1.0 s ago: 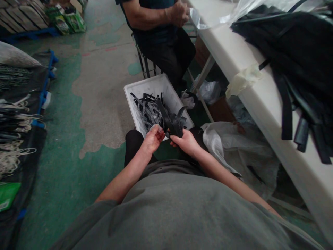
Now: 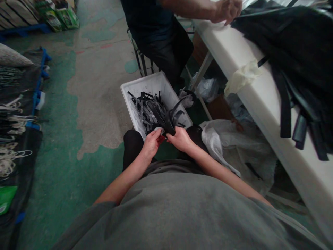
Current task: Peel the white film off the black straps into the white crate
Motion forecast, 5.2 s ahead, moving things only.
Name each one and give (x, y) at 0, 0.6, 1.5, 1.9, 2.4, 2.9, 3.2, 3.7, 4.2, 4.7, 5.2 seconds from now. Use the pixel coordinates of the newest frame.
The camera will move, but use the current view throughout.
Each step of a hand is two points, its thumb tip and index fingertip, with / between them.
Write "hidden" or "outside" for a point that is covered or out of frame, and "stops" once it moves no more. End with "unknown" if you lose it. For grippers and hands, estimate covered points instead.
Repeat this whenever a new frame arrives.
bundle of black straps: (168, 123) (176, 128) (176, 124) (179, 125) (180, 127) (182, 129) (193, 128) (180, 121) (217, 137) (208, 118) (207, 114)
translucent plastic film sleeve: (158, 130) (156, 128) (157, 125) (159, 128) (160, 127) (166, 131) (161, 127) (168, 137) (177, 137) (172, 152) (180, 134)
single black strap: hidden hidden hidden hidden hidden hidden (176, 133) (171, 138) (178, 137) (173, 153) (185, 125)
left hand: (161, 129)/(160, 131) (163, 130)/(160, 132) (171, 134)/(170, 135) (173, 134)/(171, 135) (168, 130)/(165, 132) (173, 134)/(171, 136) (165, 128)/(163, 130) (173, 135)/(173, 135) (148, 112)/(155, 111) (168, 121)/(169, 118) (182, 139)/(185, 135)
right hand: (168, 134)/(168, 135) (175, 140)/(175, 140) (179, 139)/(179, 140) (180, 140)/(180, 140) (183, 141)/(182, 141) (184, 141)/(183, 141) (192, 140)/(192, 140) (174, 138)/(176, 133) (206, 149)/(206, 147) (198, 129)/(197, 129) (195, 119)/(196, 116)

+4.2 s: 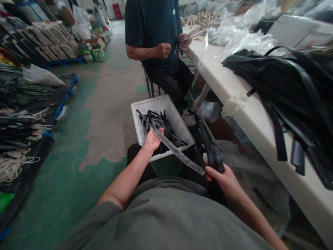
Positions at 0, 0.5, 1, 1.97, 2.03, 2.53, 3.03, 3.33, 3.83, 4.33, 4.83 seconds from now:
bundle of black straps: (213, 154) (203, 136) (202, 133) (215, 129) (218, 130) (226, 150) (220, 170) (217, 176) (239, 197) (251, 204) (270, 164)
translucent plastic film sleeve: (178, 153) (172, 167) (180, 150) (159, 153) (158, 153) (150, 154) (151, 105) hidden hidden hidden hidden
single black strap: (178, 153) (172, 167) (184, 141) (188, 154) (189, 154) (173, 157) (151, 105) hidden hidden hidden hidden
left hand: (152, 128)/(159, 128) (169, 137)/(170, 135) (182, 155)/(184, 151) (180, 168)/(178, 171) (178, 170)/(176, 174) (150, 141)/(151, 142) (150, 104)/(149, 104) (193, 124)/(191, 126) (235, 174)/(238, 175) (234, 178)/(234, 178) (182, 129)/(178, 129)
right hand: (203, 166)/(204, 165) (195, 145)/(195, 145) (192, 137)/(193, 134) (200, 141)/(206, 145) (202, 141)/(207, 144) (215, 156)/(213, 151) (216, 186)/(213, 180) (220, 202)/(213, 195) (252, 225)/(239, 219) (263, 230)/(245, 217) (261, 168)/(247, 165)

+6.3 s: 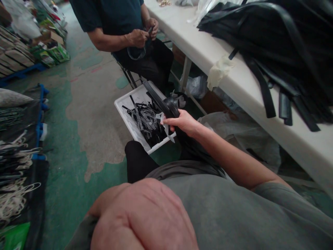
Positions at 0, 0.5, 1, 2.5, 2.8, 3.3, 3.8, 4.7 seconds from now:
bundle of black straps: (170, 108) (169, 109) (167, 109) (176, 132) (174, 131) (176, 132) (177, 132) (184, 136)
translucent plastic film sleeve: (166, 127) (167, 129) (166, 133) (147, 134) (153, 135) (158, 139) (157, 138) (154, 136)
single black strap: hidden hidden hidden (163, 137) (166, 139) (171, 143) (170, 140) (170, 140)
left hand: outside (174, 141)/(170, 139) (173, 144)/(172, 146) (156, 133)/(154, 136) (162, 135)/(161, 139) (170, 142)/(168, 143) (167, 139)/(165, 142) (162, 137)/(160, 140)
right hand: (162, 123)/(164, 119) (160, 123)/(165, 118) (161, 122)/(164, 120) (174, 143)/(179, 147) (171, 140)/(175, 144) (177, 142)/(180, 146) (178, 142)/(179, 144) (185, 148)/(190, 149)

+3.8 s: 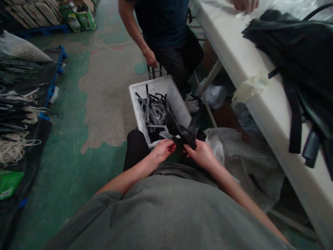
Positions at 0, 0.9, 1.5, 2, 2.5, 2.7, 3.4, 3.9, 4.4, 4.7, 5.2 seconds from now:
bundle of black straps: (188, 135) (194, 142) (198, 142) (192, 138) (197, 139) (206, 137) (215, 149) (216, 127) (211, 126) (205, 130) (197, 135)
translucent plastic film sleeve: (165, 135) (163, 133) (168, 134) (172, 136) (173, 137) (173, 136) (179, 143) (171, 154) (190, 145) (181, 166) (188, 162)
single black strap: (178, 141) (179, 142) (183, 143) (184, 146) (185, 145) (188, 147) (180, 144) (174, 158) (192, 138) (190, 145) (182, 136)
left hand: (176, 140)/(173, 142) (170, 136)/(167, 138) (179, 139)/(175, 142) (183, 142)/(179, 143) (181, 140)/(177, 143) (181, 141)/(177, 143) (158, 113)/(162, 113) (172, 122)/(174, 121) (191, 144)/(190, 148) (187, 140)/(187, 135) (180, 119)/(181, 122)
right hand: (186, 146)/(187, 148) (192, 154)/(196, 157) (194, 150)/(196, 153) (190, 149)/(192, 151) (191, 152)/(192, 152) (197, 147)/(193, 146) (203, 163)/(203, 161) (207, 139)/(201, 139) (197, 133)/(195, 134) (193, 140)/(192, 141) (187, 147)/(188, 146)

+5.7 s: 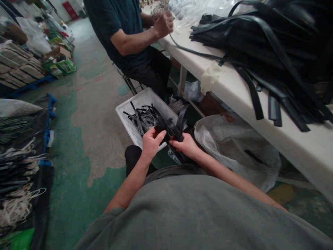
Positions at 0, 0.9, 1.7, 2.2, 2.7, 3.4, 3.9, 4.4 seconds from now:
bundle of black straps: (176, 131) (196, 141) (189, 154) (194, 161) (194, 162) (195, 163) (200, 159) (184, 134)
translucent plastic film sleeve: (174, 156) (157, 137) hidden hidden hidden hidden hidden hidden
single black strap: (163, 133) (145, 127) hidden hidden hidden hidden hidden hidden
translucent plastic film sleeve: hidden hidden hidden hidden hidden (211, 151) (221, 130) (170, 134)
left hand: (164, 131)/(164, 129) (136, 116)/(137, 116) (167, 129)/(165, 127) (222, 143)/(220, 144) (217, 153)/(214, 153) (211, 149)/(208, 150) (214, 117)/(207, 118) (163, 146)/(163, 142)
right hand: (169, 142)/(171, 141) (189, 151)/(187, 150) (196, 172)/(200, 172) (199, 177)/(199, 177) unknown

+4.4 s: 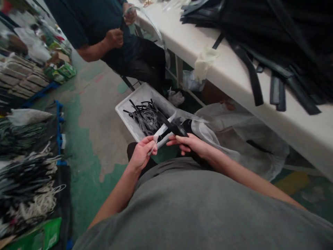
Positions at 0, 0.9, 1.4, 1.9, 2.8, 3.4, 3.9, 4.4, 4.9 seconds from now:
bundle of black straps: (176, 128) (152, 135) (160, 129) (166, 125) (161, 117) (160, 114) (161, 121) (163, 130) (171, 135)
translucent plastic film sleeve: (162, 130) (148, 151) (159, 150) (165, 147) (159, 139) (158, 140) (159, 144) (134, 143) (135, 143)
single black strap: hidden hidden hidden hidden hidden hidden hidden (151, 136) (154, 143)
left hand: (155, 142)/(156, 138) (150, 158)/(154, 148) unknown
right hand: (176, 136)/(171, 139) (147, 141)/(152, 145) (154, 140)/(157, 139) (161, 137)/(163, 134) (156, 131)/(158, 130) (155, 127)/(157, 126) (156, 132)/(158, 130) (160, 136)/(164, 139) (167, 147)/(170, 144)

